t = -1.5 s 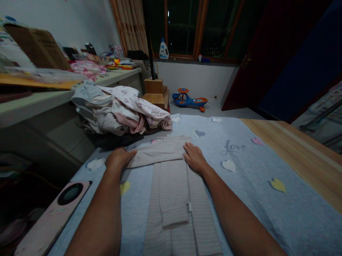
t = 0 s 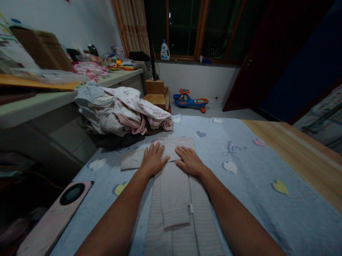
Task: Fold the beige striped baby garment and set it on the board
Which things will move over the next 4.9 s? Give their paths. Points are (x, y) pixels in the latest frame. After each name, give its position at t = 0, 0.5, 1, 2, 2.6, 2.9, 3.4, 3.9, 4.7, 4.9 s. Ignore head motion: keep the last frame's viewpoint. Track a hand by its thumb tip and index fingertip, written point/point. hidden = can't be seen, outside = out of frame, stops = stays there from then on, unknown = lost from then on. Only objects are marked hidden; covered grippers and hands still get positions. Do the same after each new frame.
left hand: (168, 157)/(165, 146) (167, 155)/(162, 145) (148, 150)/(149, 146) (136, 150)/(131, 149) (144, 161)/(141, 163) (171, 179)/(170, 179) (189, 203)/(193, 195) (175, 163)/(174, 161) (170, 156)/(171, 156) (171, 159)/(170, 156)
right hand: (175, 162)/(175, 150) (177, 158)/(175, 150) (185, 148)/(180, 147) (186, 146)/(184, 144) (185, 148)/(182, 142) (184, 147)/(182, 142) (187, 145)/(183, 141) (188, 143)/(185, 144) (184, 146)/(185, 146) (186, 146)/(186, 147)

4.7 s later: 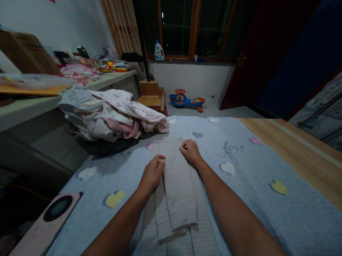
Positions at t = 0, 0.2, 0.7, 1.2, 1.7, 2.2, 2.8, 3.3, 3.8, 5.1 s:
left hand: (165, 161)/(166, 160) (166, 163)/(165, 160) (165, 162)/(166, 162) (165, 161)/(166, 161) (165, 162)/(166, 160) (187, 187)/(188, 180) (185, 191)/(186, 190) (186, 187)/(185, 189) (177, 178)/(178, 164) (183, 211)/(186, 192)
right hand: (180, 148)/(182, 149) (182, 148)/(182, 149) (183, 148)/(178, 145) (182, 149)/(179, 147) (183, 148)/(180, 146) (184, 148)/(178, 142) (186, 144)/(181, 141) (183, 147)/(179, 144) (184, 148)/(179, 143) (178, 160)/(176, 150)

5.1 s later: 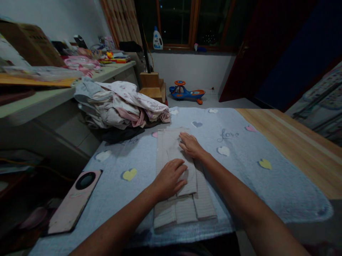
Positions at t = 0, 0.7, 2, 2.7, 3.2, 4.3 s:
left hand: (186, 181)/(188, 169) (187, 189)/(191, 185) (192, 198)/(199, 184) (178, 159)/(178, 149) (179, 162)/(177, 149) (165, 138)/(164, 133)
right hand: (180, 145)/(178, 136) (179, 155)/(178, 145) (184, 151)/(181, 143) (183, 152)/(184, 143) (180, 143)/(181, 135) (180, 143)/(181, 135)

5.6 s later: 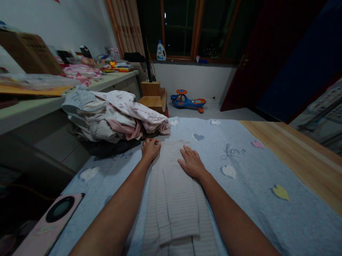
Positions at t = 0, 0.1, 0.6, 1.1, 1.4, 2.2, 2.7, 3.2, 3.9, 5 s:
left hand: (159, 144)/(159, 143) (159, 144)/(158, 144) (158, 142)/(157, 144) (153, 143)/(157, 143) (154, 143)/(157, 142) (157, 144)/(156, 144) (158, 145)/(160, 143) (167, 156)/(166, 148) (175, 178)/(174, 163) (183, 222)/(185, 195)
right hand: (178, 160)/(180, 150) (178, 160)/(180, 150) (178, 160)/(180, 150) (178, 160)/(180, 150) (179, 160)/(180, 150) (178, 160)/(180, 150) (179, 160)/(180, 150) (180, 160)/(179, 151) (175, 173)/(175, 158) (182, 214)/(181, 186)

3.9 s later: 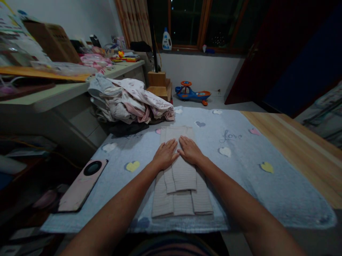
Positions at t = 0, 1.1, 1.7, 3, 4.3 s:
left hand: (178, 154)/(178, 143) (184, 183)/(186, 166) (182, 171)/(181, 158) (181, 194)/(184, 173) (174, 209)/(179, 180)
right hand: (178, 150)/(179, 140) (183, 178)/(183, 160) (181, 192)/(185, 159) (192, 190)/(188, 170) (191, 210)/(187, 179)

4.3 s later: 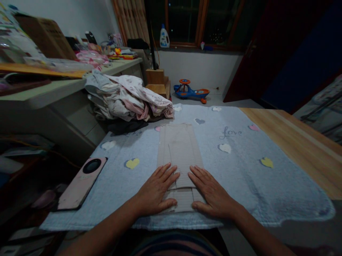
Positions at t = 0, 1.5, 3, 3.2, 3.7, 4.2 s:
left hand: (175, 205)/(180, 175) (175, 154)/(178, 148) (162, 123)/(162, 122) (160, 122)/(160, 120) (177, 147)/(179, 140) (178, 150)/(180, 141)
right hand: (192, 205)/(187, 174) (181, 149)/(180, 139) (176, 155)/(173, 144) (176, 155)/(173, 143) (183, 148)/(181, 139) (183, 136)/(184, 128)

